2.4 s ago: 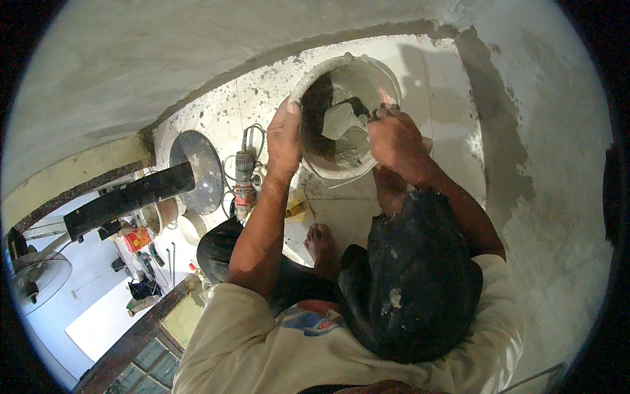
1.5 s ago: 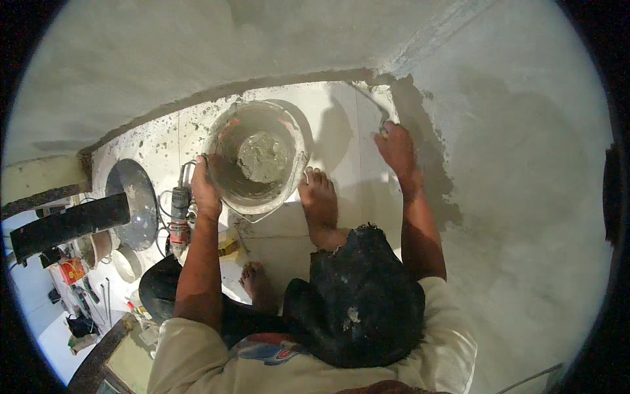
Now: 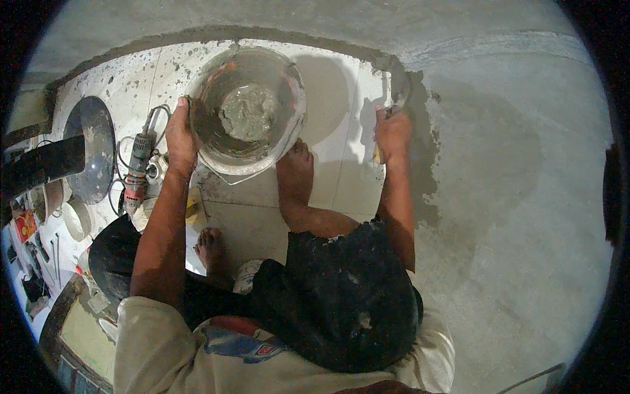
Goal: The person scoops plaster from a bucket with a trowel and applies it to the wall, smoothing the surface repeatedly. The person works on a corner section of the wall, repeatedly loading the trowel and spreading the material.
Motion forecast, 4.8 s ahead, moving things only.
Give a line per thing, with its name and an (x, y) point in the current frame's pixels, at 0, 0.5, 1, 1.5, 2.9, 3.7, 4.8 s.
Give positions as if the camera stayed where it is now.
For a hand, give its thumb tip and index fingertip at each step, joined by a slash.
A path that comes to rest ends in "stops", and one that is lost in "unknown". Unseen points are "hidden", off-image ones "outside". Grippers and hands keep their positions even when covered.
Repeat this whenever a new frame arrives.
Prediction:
plaster-coated bucket: (245, 110) (245, 111) (246, 110) (239, 109) (219, 103) (223, 104) (255, 105)
wooden-handled trowel: (391, 106) (380, 100) (389, 104) (357, 99) (377, 66) (381, 98) (283, 105)
left hand: (182, 100)/(199, 98) (181, 100)/(198, 97) (181, 101)/(198, 98) (175, 107)/(191, 104) (164, 111)/(183, 104) (164, 111)/(184, 102) (196, 99)/(210, 103)
right hand: (378, 107)/(384, 116) (368, 107)/(378, 113) (376, 115)/(385, 117) (357, 97)/(352, 99) (372, 72)/(365, 72) (366, 110)/(380, 104) (292, 120)/(294, 116)

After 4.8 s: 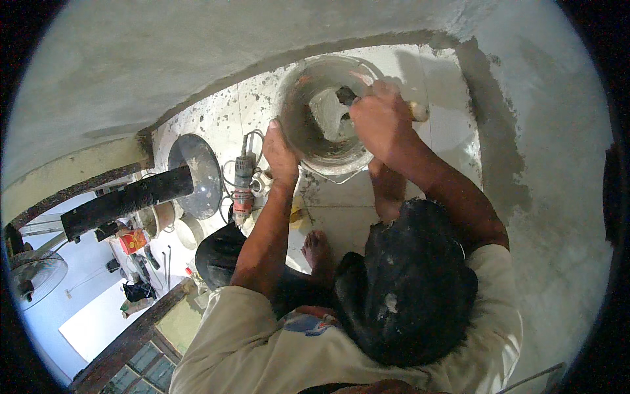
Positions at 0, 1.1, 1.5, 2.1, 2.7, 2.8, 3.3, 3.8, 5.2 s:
wooden-handled trowel: (352, 108) (437, 89) (455, 78) (455, 81) (441, 86) (443, 78) (443, 80) (446, 80) (413, 58)
right hand: (364, 120)/(366, 116) (431, 110)/(438, 106) (443, 86)/(452, 88) (443, 88)/(451, 90) (434, 91)/(439, 94) (434, 88)/(439, 91) (430, 90)/(440, 91) (432, 90)/(443, 90) (410, 55)/(402, 54)

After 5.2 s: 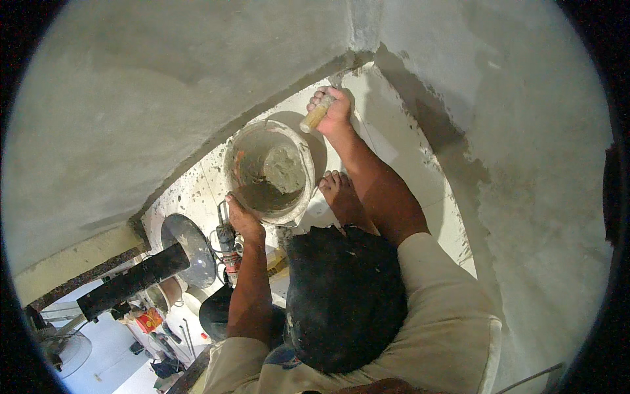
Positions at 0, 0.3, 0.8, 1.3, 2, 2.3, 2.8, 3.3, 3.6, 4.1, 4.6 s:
plaster-coated bucket: (269, 172) (267, 174) (267, 174) (285, 165) (292, 166) (292, 166) (289, 165) (278, 167) stops
wooden-handled trowel: (333, 89) (317, 81) (315, 77) (313, 145) (306, 167) (310, 168) (304, 158) (373, 97) (379, 88) stops
left hand: (225, 197)/(241, 189) (224, 198)/(240, 189) (227, 200)/(240, 190) (238, 184)/(249, 178) (247, 181)/(258, 175) (248, 183)/(260, 177) (242, 184)/(252, 179) (234, 191)/(247, 185) stops
right hand: (329, 88)/(322, 90) (315, 82)/(307, 83) (312, 89)/(306, 91) (334, 165)/(333, 152) (318, 181)/(320, 179) (319, 182)/(321, 181) (325, 178)/(321, 166) (367, 116)/(375, 110) (367, 105)/(375, 100) (371, 105)/(379, 99) (372, 104)/(381, 98)

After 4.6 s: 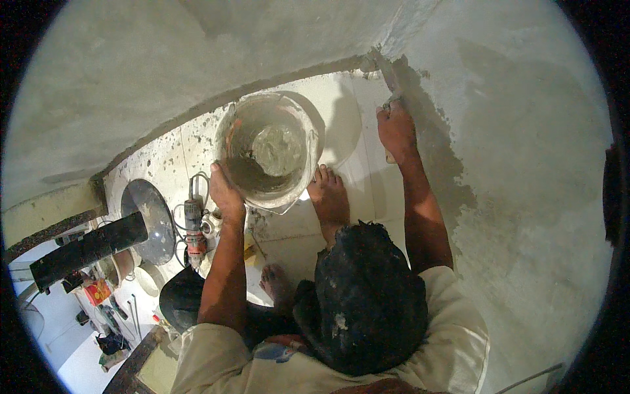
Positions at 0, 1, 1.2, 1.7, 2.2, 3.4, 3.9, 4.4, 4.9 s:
plaster-coated bucket: (266, 150) (266, 151) (265, 151) (245, 152) (228, 160) stops
wooden-handled trowel: (392, 96) (381, 101) (391, 99) (350, 97) (339, 76) (346, 76) (344, 75) (340, 64) (343, 62)
left hand: (215, 166)/(228, 162) (215, 165)/(229, 161) (214, 166)/(228, 162) (204, 179)/(216, 173) (194, 187)/(202, 182) stops
right hand: (380, 110)/(388, 107) (372, 113)/(380, 107) (376, 116)/(383, 113) (348, 103)/(343, 104) (335, 73)/(327, 72) (343, 71)/(339, 73) (338, 71)/(335, 72) (335, 64)/(332, 67) (337, 69)/(334, 70)

